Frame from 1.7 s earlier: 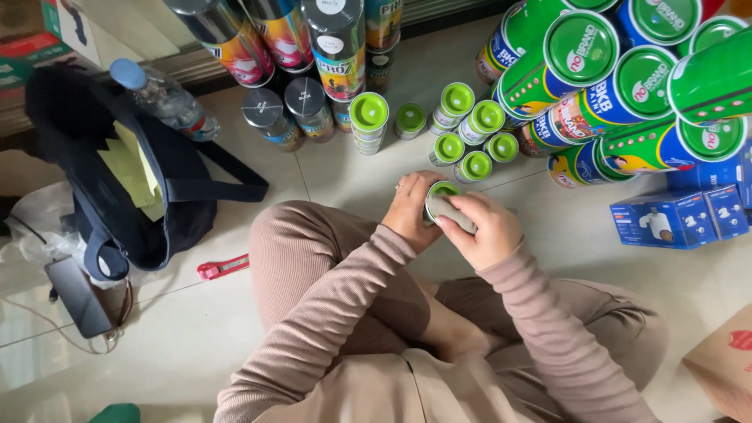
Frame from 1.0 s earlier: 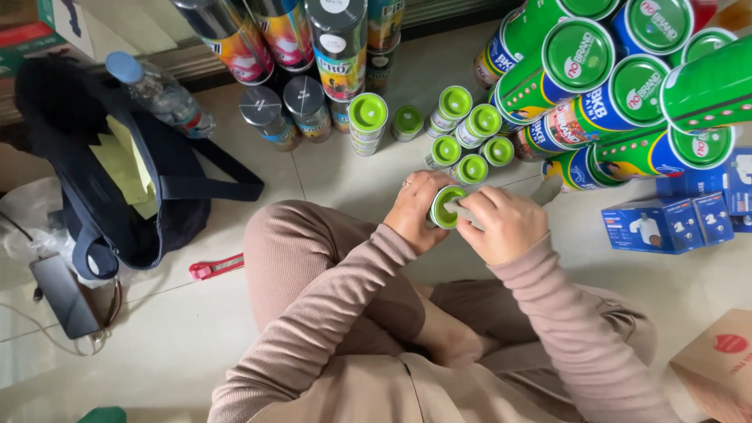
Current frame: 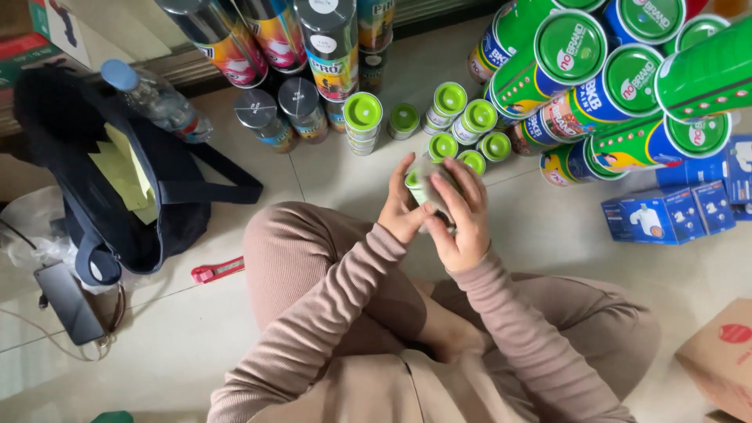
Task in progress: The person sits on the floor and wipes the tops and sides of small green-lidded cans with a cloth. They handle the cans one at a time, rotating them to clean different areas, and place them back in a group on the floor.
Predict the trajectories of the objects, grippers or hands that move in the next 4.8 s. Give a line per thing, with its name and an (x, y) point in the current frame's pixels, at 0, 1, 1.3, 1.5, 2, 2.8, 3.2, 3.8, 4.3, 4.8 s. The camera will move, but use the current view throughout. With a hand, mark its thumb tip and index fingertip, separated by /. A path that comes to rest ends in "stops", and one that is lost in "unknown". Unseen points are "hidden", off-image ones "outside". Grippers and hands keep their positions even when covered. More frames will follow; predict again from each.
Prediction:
grey-beige cloth: (439, 188) (454, 209) (454, 203) (446, 223) (433, 201) (416, 135) (400, 120) (403, 122) (402, 127) (412, 129)
small green-lidded can: (423, 188) (439, 187) (437, 187) (432, 180) (417, 168) (365, 115) (359, 101) stops
left hand: (438, 207)/(411, 158) (428, 183)/(421, 157) (435, 191)/(433, 169) (412, 173)/(428, 164) (394, 160)/(418, 166) (389, 137)/(345, 101) (376, 123)/(335, 85) (371, 121)/(333, 84) (372, 124)/(333, 87) (363, 134)/(330, 101)
right hand: (428, 213)/(434, 173) (464, 176)/(463, 154) (466, 174)/(462, 154) (451, 185)/(448, 164) (438, 206)/(432, 198) (401, 137)/(414, 108) (389, 123)/(393, 93) (385, 120)/(390, 90) (387, 122)/(390, 94) (400, 128)/(404, 106)

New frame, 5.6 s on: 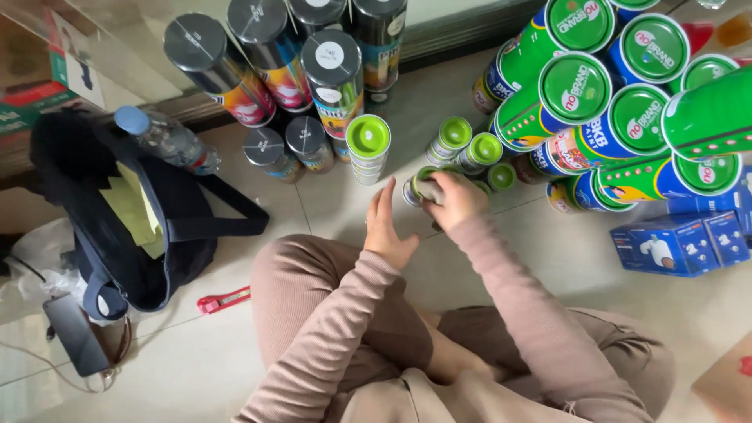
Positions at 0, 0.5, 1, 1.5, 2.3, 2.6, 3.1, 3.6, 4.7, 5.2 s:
grey-beige cloth: (431, 190) (456, 254) (466, 268) (458, 263) (466, 225) (464, 207) (459, 227) (445, 230) (472, 266) (469, 277)
small green-lidded can: (421, 187) (443, 248) (444, 244) (443, 244) (446, 229) (443, 240) (436, 244) (430, 240) (457, 271) (451, 276)
left hand: (414, 237)/(391, 177) (448, 269)/(456, 229) (448, 264)/(451, 223) (448, 258)/(451, 223) (457, 242)/(438, 207) (438, 235)/(437, 213) (427, 230)/(434, 212) (433, 227)/(436, 213) (469, 304)/(466, 253) (458, 301)/(460, 259)
right hand: (419, 200)/(430, 177) (448, 252)/(451, 241) (459, 265)/(461, 253) (449, 265)/(453, 249) (472, 246)/(475, 214) (476, 222)/(464, 199) (463, 246)/(461, 215) (448, 247)/(450, 219) (480, 255)/(480, 264) (450, 285)/(466, 275)

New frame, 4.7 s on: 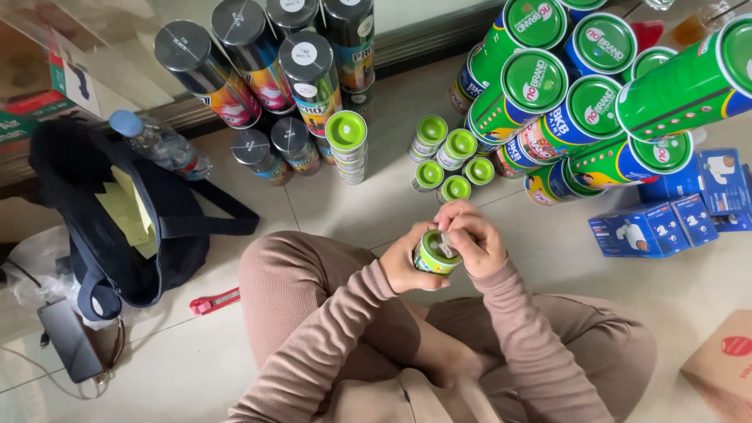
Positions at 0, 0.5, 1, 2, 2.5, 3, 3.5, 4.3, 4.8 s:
grey-beige cloth: (447, 244) (443, 253) (413, 230) (401, 236) (386, 236) (355, 217) (345, 222) (428, 195) (432, 239)
small green-lidded can: (435, 253) (429, 258) (417, 241) (396, 211) (376, 206) (325, 188) stops
small green-lidded can: (428, 177) (428, 177) (428, 177) (428, 177) (428, 177) (428, 177) (428, 177) (424, 178) (415, 226)
left hand: (448, 284)/(444, 238) (438, 283)/(438, 243) (423, 242)/(426, 217) (370, 198)/(389, 216) (358, 184)/(359, 185) (329, 206)/(318, 170) (326, 200)/(324, 174) (366, 214)/(364, 185) (426, 247)/(415, 197)
right hand: (452, 232)/(455, 243) (426, 261)/(441, 253) (412, 253)/(407, 220) (409, 243)/(396, 235) (394, 241)/(387, 235) (348, 208)/(349, 197) (333, 208)/(341, 192) (418, 198)/(427, 185) (421, 243)/(419, 229)

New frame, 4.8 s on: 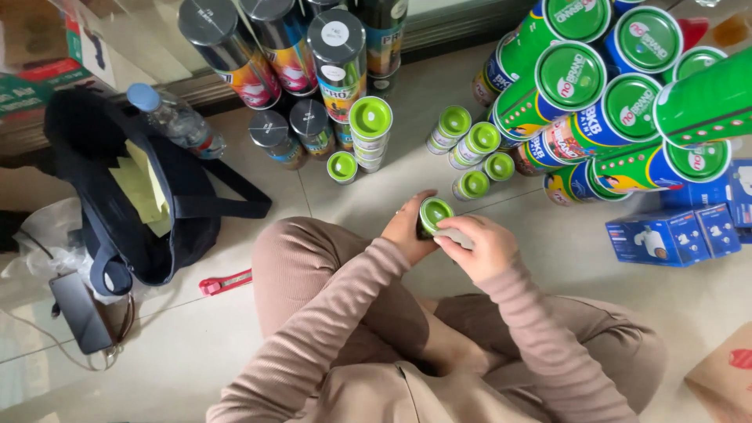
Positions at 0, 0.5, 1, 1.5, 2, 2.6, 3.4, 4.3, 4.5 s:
grey-beige cloth: (452, 234) (465, 238) (462, 238) (447, 214) (446, 212) (459, 204) (473, 202) (470, 227) (495, 233)
small green-lidded can: (434, 219) (445, 233) (441, 236) (432, 237) (438, 237) (441, 233) (444, 235) (451, 231) (450, 223)
left hand: (444, 241)/(436, 190) (445, 254)/(454, 210) (441, 252)/(449, 212) (444, 253)/(435, 216) (451, 234)/(432, 214) (453, 230)/(430, 200) (437, 220)/(449, 218) (464, 250)/(455, 209) (466, 243)/(445, 202)
right hand: (441, 237)/(440, 223) (464, 239)/(461, 230) (458, 238)/(459, 231) (470, 222)/(451, 198) (456, 232)/(452, 210) (468, 216)/(466, 192) (484, 198)/(479, 186) (463, 225)/(468, 217) (473, 230)/(475, 229)

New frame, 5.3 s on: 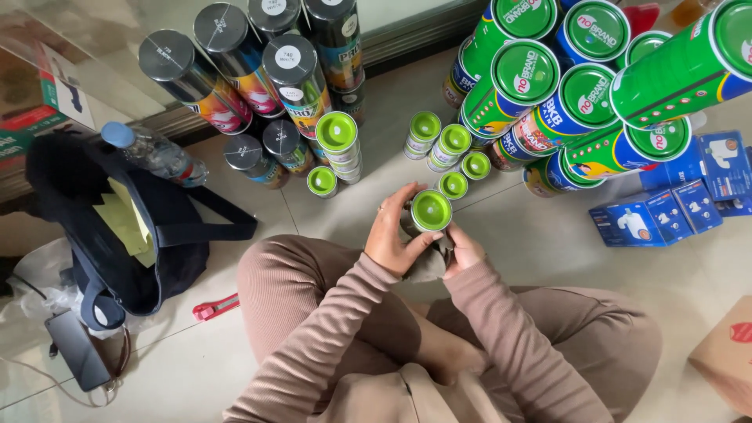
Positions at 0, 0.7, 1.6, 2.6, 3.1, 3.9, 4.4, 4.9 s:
grey-beige cloth: (430, 258) (393, 196) (364, 193) (437, 226) (456, 218) (446, 221) (479, 214) (453, 215)
small green-lidded can: (430, 214) (336, 199) (317, 174) stops
small green-lidded can: (452, 186) (452, 186) (452, 186) (427, 215) (439, 217) (427, 210) (436, 214) (437, 215)
left hand: (443, 239)/(417, 185) (344, 216)/(332, 182) (327, 199)/(310, 163) (423, 242)/(416, 204) (445, 238)/(445, 198) (429, 220)/(425, 189) (442, 231)/(437, 192) (440, 226)/(437, 193)
right hand: (444, 212)/(431, 215) (381, 198)/(393, 181) (350, 182)/(357, 170) (436, 229)/(435, 217) (459, 212)/(450, 207) (441, 226)/(441, 211) (479, 219)/(477, 208) (443, 219)/(454, 209)

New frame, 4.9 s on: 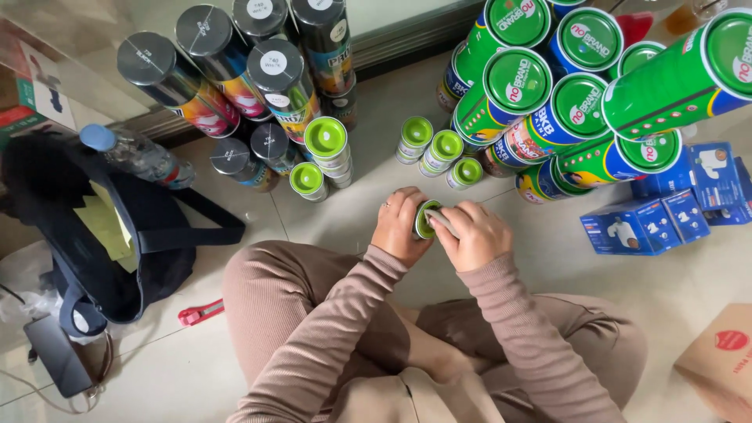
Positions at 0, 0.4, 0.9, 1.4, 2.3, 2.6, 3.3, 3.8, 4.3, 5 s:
grey-beige cloth: (442, 221) (483, 215) (444, 202) (433, 217) (446, 223) (460, 222) (462, 219) (405, 223) (422, 235) (448, 210)
small green-lidded can: (427, 220) (420, 208) (443, 227) (417, 211) (426, 228) (439, 239) (440, 243) (396, 209) (397, 209) (408, 205)
left hand: (430, 231)/(427, 198) (435, 226)/(416, 192) (442, 229)/(440, 200) (415, 204)/(421, 191) (415, 211)/(424, 203) (455, 258)/(459, 230) (452, 257)/(434, 197) (401, 200)/(410, 206) (384, 192)/(388, 207) (430, 220)/(401, 185)
right hand: (432, 224)/(443, 214) (504, 201)/(495, 198) (456, 199)/(438, 198) (428, 232)/(435, 204) (465, 213)/(453, 212) (440, 225)/(443, 200) (463, 213)/(444, 203) (403, 235)/(398, 216) (413, 234)/(413, 226) (446, 210)/(444, 192)

